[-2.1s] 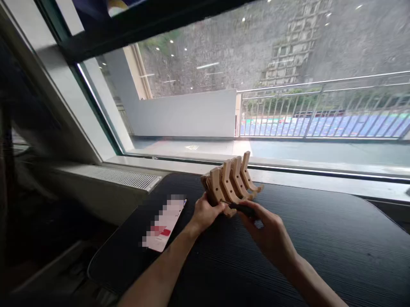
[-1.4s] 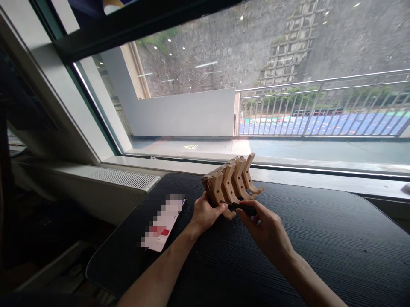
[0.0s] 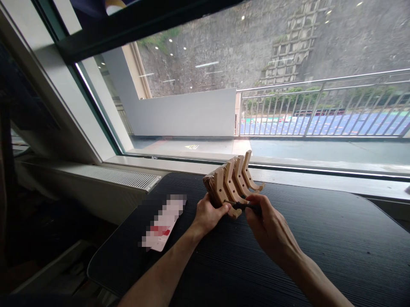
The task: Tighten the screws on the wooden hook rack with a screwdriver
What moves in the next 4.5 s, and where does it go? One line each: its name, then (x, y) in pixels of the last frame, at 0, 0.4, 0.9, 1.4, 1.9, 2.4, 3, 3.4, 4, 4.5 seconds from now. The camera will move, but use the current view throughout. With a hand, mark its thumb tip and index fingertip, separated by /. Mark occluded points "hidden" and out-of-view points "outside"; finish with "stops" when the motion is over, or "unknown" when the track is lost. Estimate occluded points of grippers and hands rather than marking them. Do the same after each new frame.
black-handled screwdriver: (243, 206) (245, 205) (236, 212) (248, 203) (246, 205) (246, 205) (243, 208) (241, 209) (238, 212) (238, 211)
left hand: (228, 205)/(221, 196) (226, 204)/(219, 195) (220, 203)/(214, 195) (221, 197)/(213, 190) (226, 199)/(220, 192) (228, 201)/(220, 193) (228, 202)/(220, 192) (226, 204)/(219, 195) (221, 204)/(215, 196) (221, 203)/(215, 194)
right hand: (248, 208)/(246, 201) (252, 204)/(251, 210) (241, 214)/(247, 224) (249, 208)/(250, 201) (247, 210)/(245, 202) (245, 211)/(244, 203) (245, 213)/(242, 206) (243, 213)/(241, 208) (242, 215)/(236, 210) (241, 214)/(240, 211)

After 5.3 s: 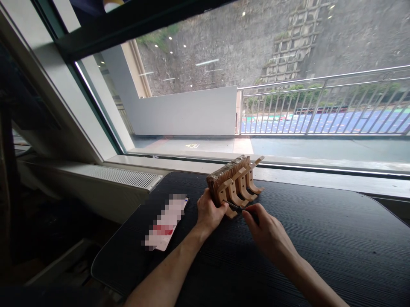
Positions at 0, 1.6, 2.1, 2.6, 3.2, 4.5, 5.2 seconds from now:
wooden hook rack: (233, 183) (241, 184) (241, 184) (239, 184) (244, 185) (238, 181) (235, 179)
black-handled screwdriver: (243, 211) hidden (252, 217) (250, 218) (247, 217) (235, 195) (236, 193)
left hand: (223, 203)/(217, 196) (230, 207)/(223, 195) (230, 207)/(223, 195) (229, 207)/(222, 195) (234, 205)/(226, 195) (231, 200)/(226, 194) (231, 198)/(225, 194)

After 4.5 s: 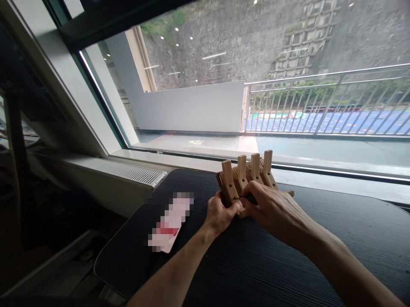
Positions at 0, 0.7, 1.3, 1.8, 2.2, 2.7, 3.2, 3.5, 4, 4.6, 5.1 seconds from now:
black-handled screwdriver: (247, 197) (247, 195) (249, 193) (252, 190) (251, 191) (252, 191) (254, 190) (248, 196) (250, 194) (252, 194) (254, 191)
right hand: (246, 198)/(248, 200) (245, 198)/(247, 197) (249, 194)/(247, 190) (249, 187)/(254, 189) (252, 192)/(252, 189) (255, 192)/(255, 189) (254, 189)/(259, 190) (254, 192)/(250, 191) (255, 193)/(255, 194) (255, 192)/(257, 195) (254, 184)/(266, 192)

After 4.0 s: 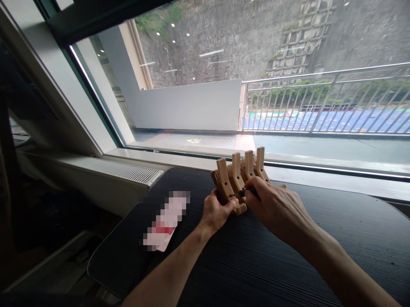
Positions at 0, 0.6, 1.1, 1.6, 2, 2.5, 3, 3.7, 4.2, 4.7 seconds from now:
black-handled screwdriver: (245, 192) (246, 191) (249, 189) (242, 192) (250, 189) (247, 193) (250, 187) (246, 186) (239, 182) (241, 179)
right hand: (249, 191)/(250, 192) (249, 190)/(252, 193) (249, 182)/(261, 189) (244, 197)/(244, 191) (248, 189)/(257, 190) (244, 197)/(246, 191) (248, 187)/(252, 184) (245, 190)/(245, 184) (241, 187)/(234, 170) (238, 183)/(236, 166)

